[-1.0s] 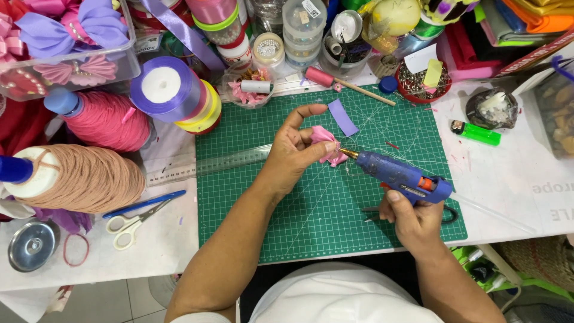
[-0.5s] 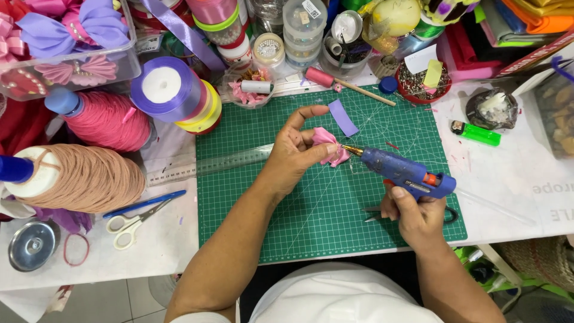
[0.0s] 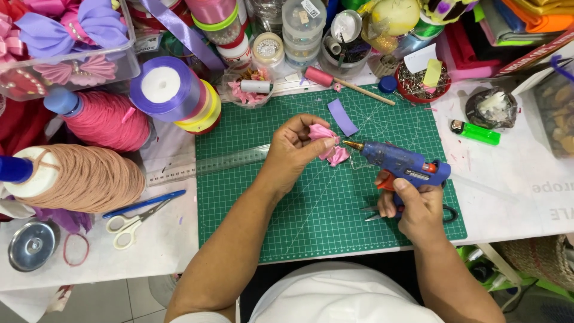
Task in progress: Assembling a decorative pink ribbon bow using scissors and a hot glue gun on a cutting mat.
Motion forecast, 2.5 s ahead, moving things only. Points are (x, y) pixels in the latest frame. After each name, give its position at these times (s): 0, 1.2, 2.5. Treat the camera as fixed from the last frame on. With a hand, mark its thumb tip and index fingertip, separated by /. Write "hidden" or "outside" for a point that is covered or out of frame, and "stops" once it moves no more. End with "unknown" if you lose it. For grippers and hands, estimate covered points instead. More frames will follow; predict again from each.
right hand: (397, 180)/(382, 183) (393, 183)/(384, 197) (393, 185)/(386, 190)

